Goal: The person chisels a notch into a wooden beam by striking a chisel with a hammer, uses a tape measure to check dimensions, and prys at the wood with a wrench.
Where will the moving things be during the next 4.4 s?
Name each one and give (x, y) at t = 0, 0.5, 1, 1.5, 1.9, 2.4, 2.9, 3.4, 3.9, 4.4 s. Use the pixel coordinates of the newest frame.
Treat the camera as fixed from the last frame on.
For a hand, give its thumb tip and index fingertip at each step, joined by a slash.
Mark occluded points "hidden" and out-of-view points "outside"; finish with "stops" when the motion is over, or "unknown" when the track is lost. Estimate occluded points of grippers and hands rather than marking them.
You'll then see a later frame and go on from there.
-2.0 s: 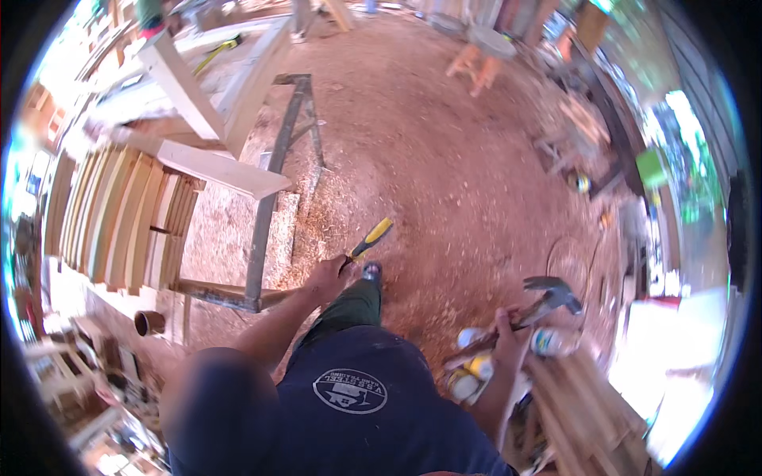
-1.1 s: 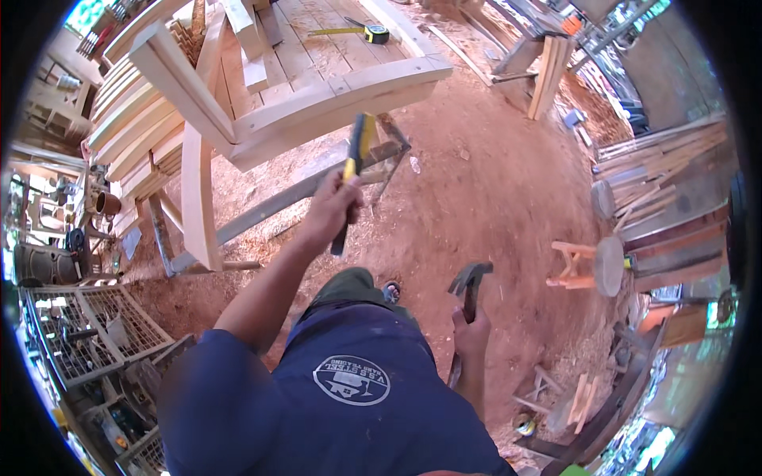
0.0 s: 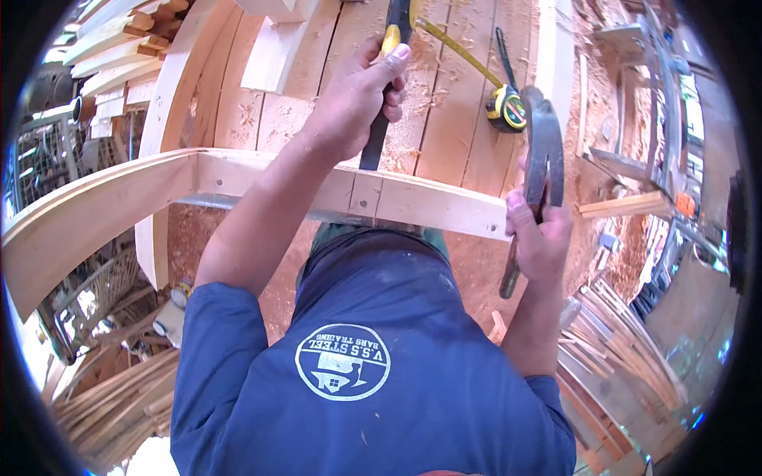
claw hammer with wooden handle: (533, 196) (558, 59) (562, 34) (558, 49) (515, 27) (544, 33) (585, 48) (574, 25) (560, 42) (531, 18)
left hand: (407, 51)/(405, 58) (413, 68)/(416, 70) (418, 71)/(421, 68) (416, 75)/(421, 72) (408, 76)/(413, 71) (394, 58)/(414, 52) (422, 68)/(424, 62) (420, 74)/(422, 72) (415, 78)/(420, 78) (393, 63)/(418, 84)
right hand: (513, 200)/(519, 171) (546, 46)/(534, 39) outside outside (508, 31)/outside (511, 19)/outside (555, 29)/(561, 13) outside outside (499, 31)/outside

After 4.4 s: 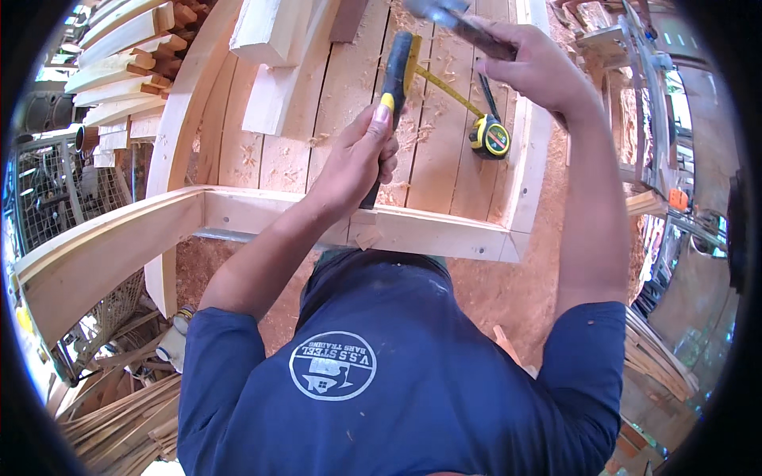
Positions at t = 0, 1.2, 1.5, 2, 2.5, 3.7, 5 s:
chisel with yellow and black handle: (388, 112) (386, 97) (390, 100) (382, 112) (387, 119) (362, 204) (354, 315)
claw hammer with wooden handle: (510, 50) (518, 49) (539, 65) (541, 52) (516, 50) (416, 388) (326, 368)
left hand: (384, 105)/(408, 121) (391, 95)/(408, 112) (395, 99)/(410, 115) (389, 103)/(404, 119) (396, 113)/(409, 130) (366, 224)/(368, 198) (348, 317)/(358, 312)
right hand: (480, 67)/(466, 24) (493, 48)/(477, 11) (506, 32)/(496, 4) (499, 40)/(482, 1) (481, 44)/(482, 17) (408, 381)/(425, 370) (329, 352)/(333, 360)

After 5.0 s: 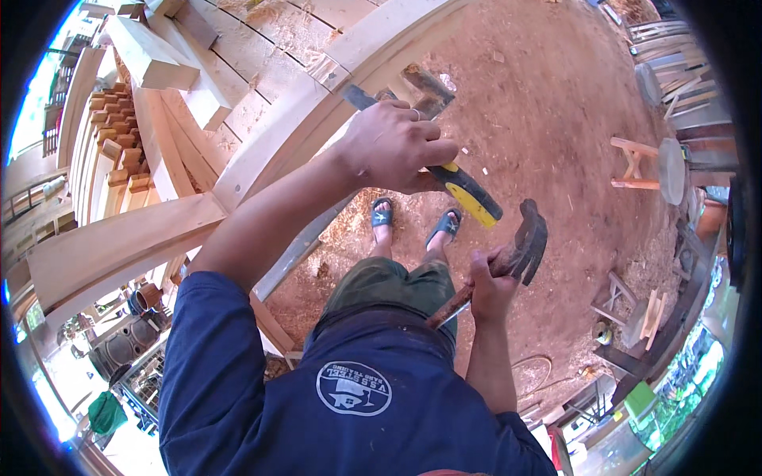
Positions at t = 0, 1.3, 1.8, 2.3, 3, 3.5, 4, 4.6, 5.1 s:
chisel with yellow and black handle: (436, 167) (430, 154) (435, 166) (433, 168) (432, 161) (407, 79) (308, 29) (449, 135) (441, 145)
claw hammer with wooden handle: (491, 274) (467, 271) (471, 271) (499, 286) (458, 273) (484, 272) (509, 267) (510, 260) (497, 265)
left hand: (437, 179)/(432, 156) (437, 174)/(426, 146) (439, 179)/(430, 157) (435, 174)/(427, 154) (433, 167)/(424, 149) (407, 105)/(400, 71) (332, 55)/(313, 28) (453, 142)/(441, 116) (438, 161)/(428, 144)
right hand: (477, 253)/(489, 258) (467, 244)/(475, 248) (473, 246)/(483, 248) (512, 260)/(511, 270) (431, 247)/(445, 243) (477, 247)/(479, 253) (506, 242)/(510, 246) (500, 239)/(507, 242) (484, 247)/(491, 249)

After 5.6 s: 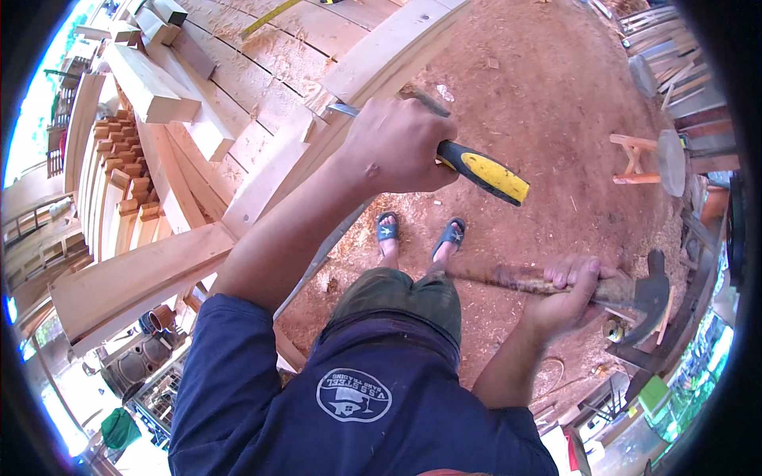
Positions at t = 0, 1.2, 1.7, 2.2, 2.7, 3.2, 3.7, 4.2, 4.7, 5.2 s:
chisel with yellow and black handle: (441, 150) (455, 143) (431, 184) (423, 186) (413, 195) (409, 193) (374, 175) (299, 77) (346, 167) (212, 77)
claw hammer with wooden handle: (566, 286) (516, 271) (502, 282) (504, 280) (524, 299) (462, 288) (450, 276) (542, 266) (599, 147) (532, 67)
left hand: (440, 167)/(427, 152) (458, 157)/(448, 141) (437, 183)/(445, 171) (430, 183)/(438, 168) (432, 163)/(410, 177) (429, 161)/(410, 173) (403, 164)/(393, 158) (331, 89)/(312, 83) (358, 177)/(353, 175) (224, 47)/(212, 51)
right hand: (574, 256)/(583, 257) (506, 247)/(513, 250) (492, 262)/(495, 268) (493, 260)/(497, 267) (494, 274)/(510, 282) (452, 265)/(460, 269) (436, 258)/(439, 260) (526, 242)/(535, 244) (580, 137)/(588, 138) (513, 67)/(517, 65)

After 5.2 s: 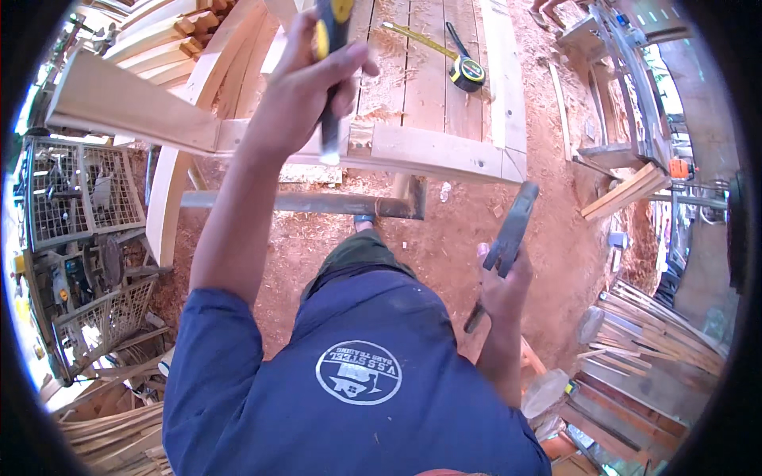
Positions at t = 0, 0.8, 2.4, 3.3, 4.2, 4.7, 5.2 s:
chisel with yellow and black handle: (331, 54) (361, 42) (373, 38) (370, 39) (380, 51) stops
claw hammer with wooden handle: (500, 262) (510, 136) (497, 4) outside outside outside (462, 10)
left hand: (361, 51)/(355, 34) (378, 19)/(376, 24) (398, 22)/(397, 26) (398, 23)/(391, 33) (405, 41)/(397, 41) (410, 45)/(402, 44) (385, 32)/(399, 60)
right hand: (489, 250)/(493, 250) (484, 131)/(499, 104) outside (427, 9)/outside outside (436, 7)/outside (425, 15)/(421, 4)

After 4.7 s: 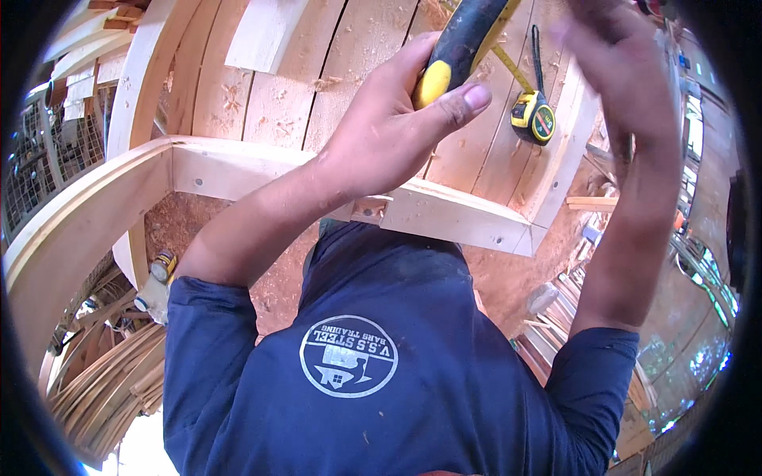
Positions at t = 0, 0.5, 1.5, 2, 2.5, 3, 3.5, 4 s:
chisel with yellow and black handle: (436, 80) (430, 64) (441, 41) (443, 39) (454, 56) (449, 66) (452, 64) (442, 78)
claw hammer with wooden handle: (613, 59) (582, 53) (650, 95) (672, 103) (630, 69) (619, 44) (617, 75) (604, 36)
left hand: (491, 100)/(471, 64) (453, 42)/(455, 86) (473, 13)/(470, 59) (474, 22)/(460, 65) (495, 60)/(471, 81) (486, 62)/(461, 86) (488, 62)/(466, 86) (479, 71)/(457, 102)
right hand: (555, 39)/outside (525, 29)/outside (616, 71)/(618, 50) (665, 37)/(666, 34) (578, 32)/(583, 16) (570, 40)/(571, 12) (565, 24)/outside (552, 42)/outside

